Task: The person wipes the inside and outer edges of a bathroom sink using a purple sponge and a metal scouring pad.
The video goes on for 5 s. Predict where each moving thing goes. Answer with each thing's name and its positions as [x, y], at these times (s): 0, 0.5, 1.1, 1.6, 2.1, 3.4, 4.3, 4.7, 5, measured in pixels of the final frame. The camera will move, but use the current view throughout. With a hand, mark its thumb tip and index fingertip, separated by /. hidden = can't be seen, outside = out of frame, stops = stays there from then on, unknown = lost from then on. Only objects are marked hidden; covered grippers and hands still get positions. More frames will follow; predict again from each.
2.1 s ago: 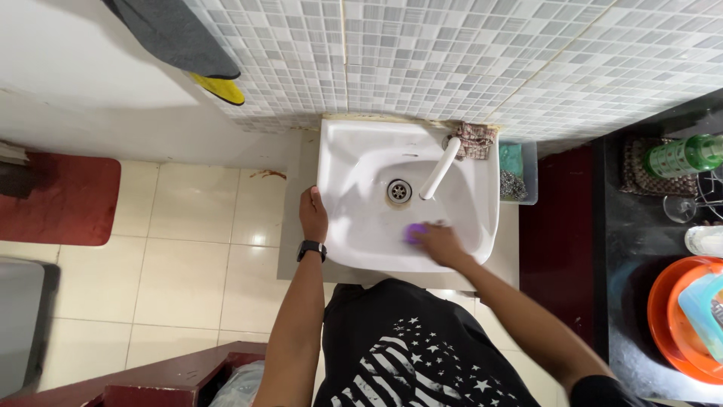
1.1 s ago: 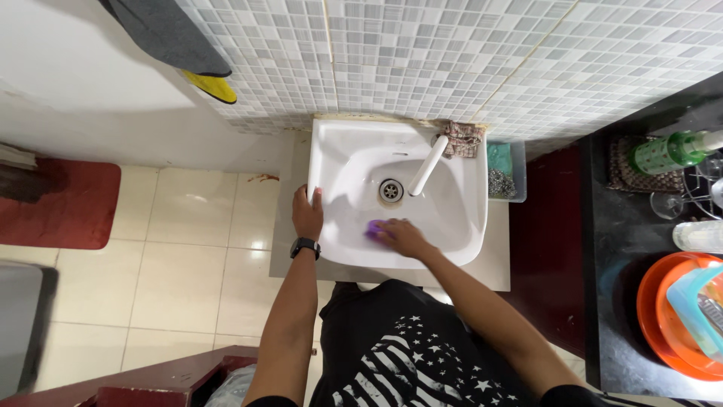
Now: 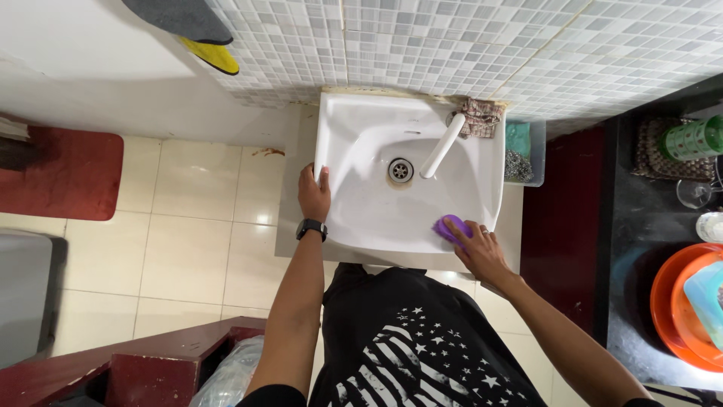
purple scrub brush: [453, 230] [434, 231] [472, 215] [490, 223] [487, 180] [491, 201] [479, 181] [455, 213] [453, 206]
right hand: [455, 249]/[446, 220] [444, 244]/[427, 221] [482, 222]/[471, 200] [484, 235]/[494, 209] [484, 195]/[484, 166] [487, 214]/[486, 188] [478, 194]/[470, 170] [456, 226]/[451, 199] [449, 213]/[452, 199]

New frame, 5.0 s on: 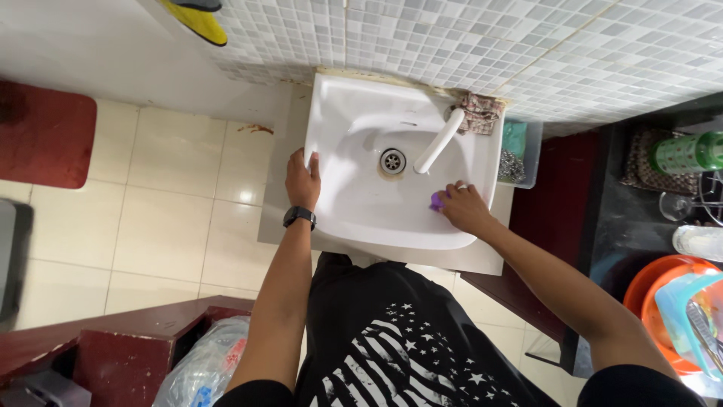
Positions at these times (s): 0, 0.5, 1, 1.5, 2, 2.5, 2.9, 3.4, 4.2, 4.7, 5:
purple scrub brush: [441, 201] [401, 209] [355, 210] [365, 208] [410, 207] [424, 205] [350, 209] [363, 205] [368, 205] [354, 195] [416, 175]
right hand: [436, 209]/[440, 195] [401, 219]/[392, 200] [355, 222]/[349, 200] [365, 222]/[361, 200] [405, 218]/[404, 198] [416, 212]/[417, 196] [351, 210]/[350, 200] [362, 214]/[363, 198] [369, 216]/[366, 198] [358, 204]/[357, 184] [412, 185]/[418, 171]

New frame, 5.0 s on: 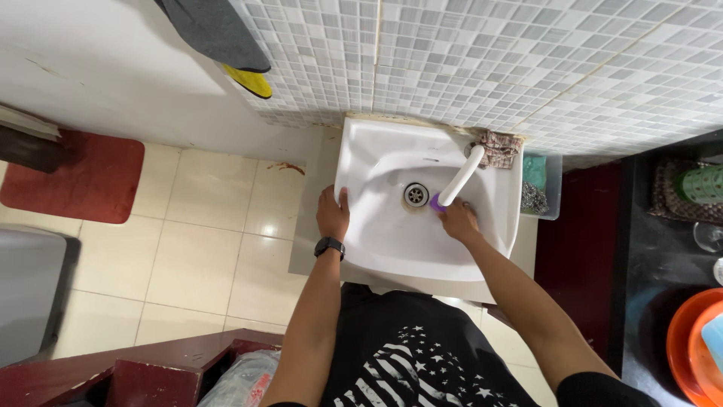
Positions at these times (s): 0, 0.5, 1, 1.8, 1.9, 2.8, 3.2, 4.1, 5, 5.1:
purple scrub brush: [439, 203] [436, 234] [534, 251] [514, 261] stops
brown patterned scouring cloth: [498, 149] [498, 149] [498, 149] [491, 164] [483, 181] [441, 201] [402, 227] [391, 194] [399, 220] [394, 219]
right hand: [436, 213]/[440, 199] [434, 243]/[431, 221] [521, 253]/[550, 242] [497, 172]/[497, 165] [493, 186]/[489, 182] [445, 194]/[442, 197] [402, 231]/[401, 220] [386, 199]/[388, 186] [393, 229]/[393, 217] [392, 223]/[388, 213]

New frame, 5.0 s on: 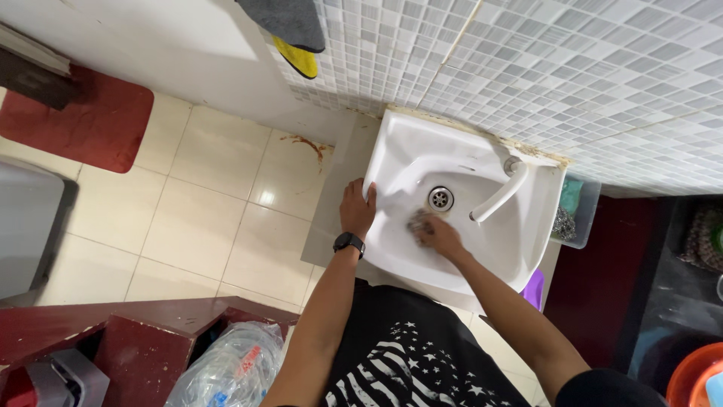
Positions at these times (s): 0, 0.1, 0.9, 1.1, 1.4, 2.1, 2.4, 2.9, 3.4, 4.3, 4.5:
brown patterned scouring cloth: [420, 225] [416, 223] [392, 210] [404, 199] [462, 196] [453, 201] [393, 206] [393, 219] [396, 236] [422, 270] [365, 238]
right hand: [412, 232]/[413, 220] [412, 227]/[409, 215] [395, 218]/[399, 201] [410, 207]/[410, 189] [458, 203]/[462, 188] [456, 209]/[455, 193] [396, 218]/[398, 199] [404, 228]/[398, 219] [405, 250]/[400, 236] [430, 279]/[415, 272] [377, 253]/[365, 247]

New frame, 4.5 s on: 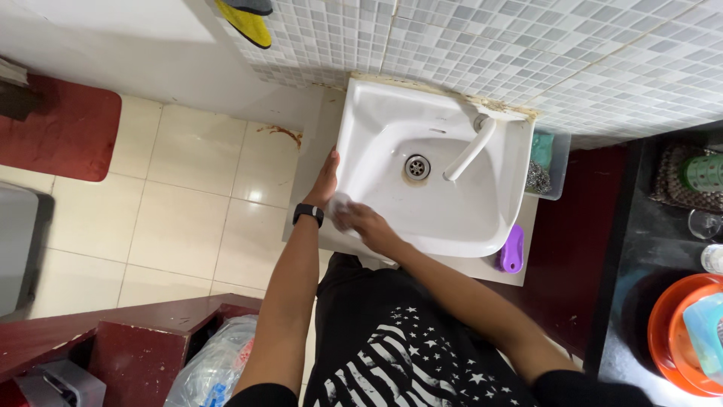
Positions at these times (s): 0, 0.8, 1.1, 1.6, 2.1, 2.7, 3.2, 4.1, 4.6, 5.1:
brown patterned scouring cloth: [340, 210] [376, 209] [402, 196] [382, 196] [389, 190] [386, 153] [400, 153] [366, 113] [425, 114] [363, 142]
right hand: [354, 223]/[341, 219] [379, 214]/[381, 210] [399, 201]/[396, 199] [381, 202]/[379, 195] [386, 194]/[385, 184] [384, 161]/[397, 140] [398, 166]/[395, 150] [377, 114]/[366, 119] [418, 134]/[423, 109] [366, 163]/[370, 138]

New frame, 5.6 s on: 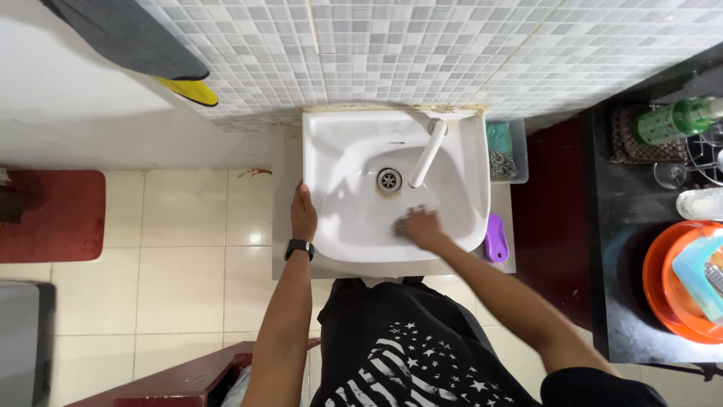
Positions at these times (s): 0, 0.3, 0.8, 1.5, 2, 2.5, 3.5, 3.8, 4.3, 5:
brown patterned scouring cloth: [403, 227] [396, 221] [428, 214] [418, 199] [425, 198] [433, 210] [397, 221] [414, 193] [418, 201] [442, 228]
left hand: [304, 187]/[305, 178] [305, 186]/[304, 179] [317, 192]/[304, 189] stops
right hand: [397, 234]/[398, 221] [396, 233]/[402, 215] [430, 225]/[431, 212] [424, 210]/[421, 195] [439, 205]/[425, 193] [438, 216]/[430, 211] [406, 228]/[400, 223] [426, 191]/[420, 177] [425, 206]/[417, 194] [438, 235]/[444, 227]

